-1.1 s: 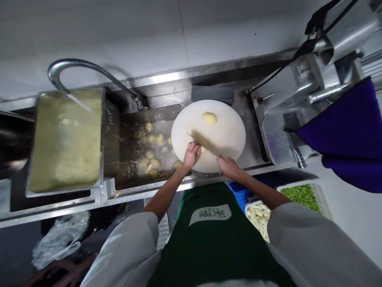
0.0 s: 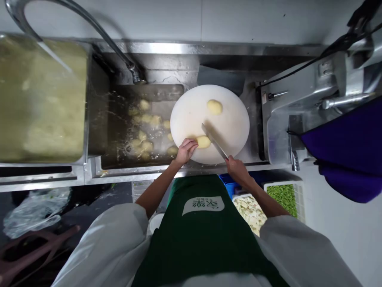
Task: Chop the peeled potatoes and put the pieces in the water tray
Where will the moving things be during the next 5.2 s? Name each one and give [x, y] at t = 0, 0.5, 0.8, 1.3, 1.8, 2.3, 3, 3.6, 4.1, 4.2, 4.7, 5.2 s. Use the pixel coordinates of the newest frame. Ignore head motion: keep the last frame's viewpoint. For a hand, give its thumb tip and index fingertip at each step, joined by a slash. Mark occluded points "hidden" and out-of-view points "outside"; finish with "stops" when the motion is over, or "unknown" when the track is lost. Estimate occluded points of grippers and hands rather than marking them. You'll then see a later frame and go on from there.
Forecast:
steel cleaver: [215, 143] [213, 142] [213, 143] [210, 142] [208, 139] [207, 139] [199, 133] [197, 132] [194, 131] stops
left hand: [197, 146]/[197, 145] [201, 144]/[201, 144] [204, 142]/[206, 144] [204, 142]/[207, 142] [204, 142]/[206, 142] [201, 144]/[204, 143] [200, 144]/[203, 142] [198, 146]/[202, 142] [197, 146]/[201, 144] stops
right hand: [226, 161]/[228, 163] [224, 160]/[227, 162] [224, 160]/[226, 162] [223, 161]/[225, 163] [221, 160]/[224, 161] [218, 158]/[220, 160] [212, 154]/[215, 156] [209, 153]/[212, 154] [207, 152]/[210, 153] stops

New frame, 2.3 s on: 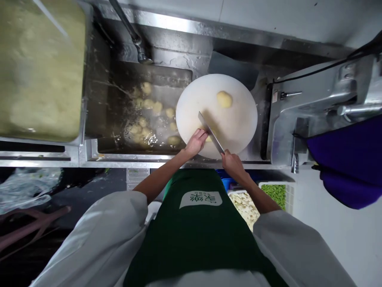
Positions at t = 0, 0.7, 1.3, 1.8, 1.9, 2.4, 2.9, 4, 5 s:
steel cleaver: [212, 134] [205, 127] [203, 126] [200, 125] [200, 124] [199, 125] [198, 125] [206, 136] [202, 133]
peeled potato: [207, 137] [206, 136] [205, 137] [208, 135] [208, 134] [209, 135] [209, 134] [221, 128] [221, 128]
peeled potato half: [224, 99] [224, 99] [224, 99] [224, 99] [224, 99] [224, 99] [224, 99] [212, 95] [200, 135]
left hand: [206, 138]/[209, 138] [204, 139]/[208, 136] [202, 140]/[206, 137] [202, 141]/[205, 139] [201, 141]/[205, 139] [201, 142]/[204, 139] [200, 143]/[203, 140] [209, 102]/[216, 98] [198, 137]/[201, 136]
right hand: [221, 154]/[224, 156] [216, 150]/[219, 152] [213, 148]/[216, 149] [211, 148]/[213, 148] [211, 147]/[213, 148] [211, 148]/[213, 149] [210, 148]/[212, 149] [218, 155]/[219, 157] [214, 152]/[215, 154]

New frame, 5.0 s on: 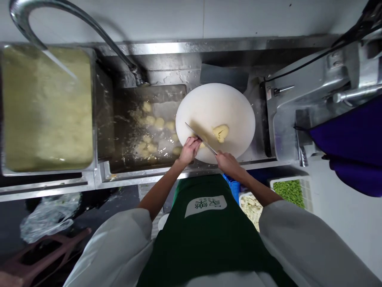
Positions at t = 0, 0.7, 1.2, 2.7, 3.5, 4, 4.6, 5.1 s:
steel cleaver: [202, 140] [213, 143] [210, 141] [198, 134] [195, 133] [195, 135] [194, 136] [193, 137]
right hand: [217, 157]/[219, 159] [226, 162]/[228, 163] [223, 160]/[226, 162] [212, 154]/[214, 154] [210, 154]/[212, 155] [209, 156]/[212, 156] stops

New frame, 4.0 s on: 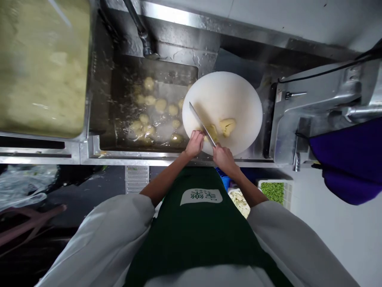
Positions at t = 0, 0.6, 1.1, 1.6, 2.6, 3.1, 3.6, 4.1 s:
steel cleaver: [202, 124] [201, 125] [200, 126] [200, 126] [202, 132] [258, 139] [254, 135] [231, 130]
peeled potato half: [209, 133] [209, 132] [210, 133] [211, 133] [220, 128] [215, 134] [221, 134] [229, 132]
left hand: [203, 139]/[205, 136] [202, 140]/[204, 137] [201, 140]/[203, 138] [200, 140]/[202, 137] [227, 154]/[235, 137] [217, 144]/[219, 122] [226, 144]/[226, 124] [236, 136]/[233, 121]
right hand: [214, 148]/[215, 148] [212, 149]/[214, 149] [211, 149]/[213, 150] [211, 149]/[213, 150] [227, 152]/[228, 148] [263, 162]/[265, 163] [251, 150]/[252, 154] [226, 149]/[228, 153]

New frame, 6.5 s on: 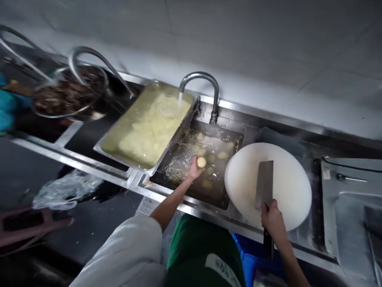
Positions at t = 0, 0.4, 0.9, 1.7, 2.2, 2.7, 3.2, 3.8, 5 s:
steel cleaver: [264, 185] [265, 194] [267, 202] [258, 182] [262, 185] [271, 198] [265, 192] [270, 196] [266, 204]
peeled potato: [201, 162] [258, 192] [258, 195] [259, 196] [265, 195] [265, 195] [265, 195] [265, 195] [262, 201]
peeled potato half: hidden hidden hidden hidden [267, 184] [264, 167] stops
left hand: [204, 167]/[199, 157] [255, 194]/[261, 189] [252, 197]/[254, 195] [254, 194]/[255, 190] [268, 192]/[270, 188] [269, 158]/[266, 154] [264, 169]/[259, 168] [226, 156]/[226, 154] [253, 200]/[251, 196]
right hand: [263, 202]/[265, 202] [275, 213]/[274, 210] [288, 233]/[286, 230] [274, 205]/[272, 203] [276, 206]/[273, 193] [292, 227]/[288, 224] [285, 210]/[286, 209] [291, 216]/[291, 216] [283, 232]/[283, 236]

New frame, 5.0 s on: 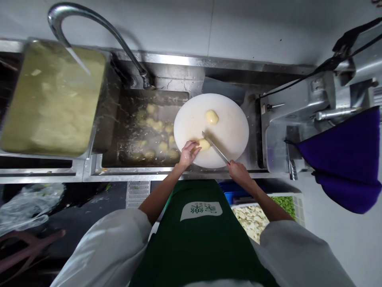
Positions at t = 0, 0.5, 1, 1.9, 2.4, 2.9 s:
steel cleaver: [216, 148] [215, 147] [213, 147] [208, 147] [206, 145] [204, 147]
right hand: [229, 164]/[231, 167] [227, 164]/[229, 166] [225, 164]/[228, 166] [221, 163]/[224, 165] [219, 164]/[222, 165] [217, 165]/[220, 167]

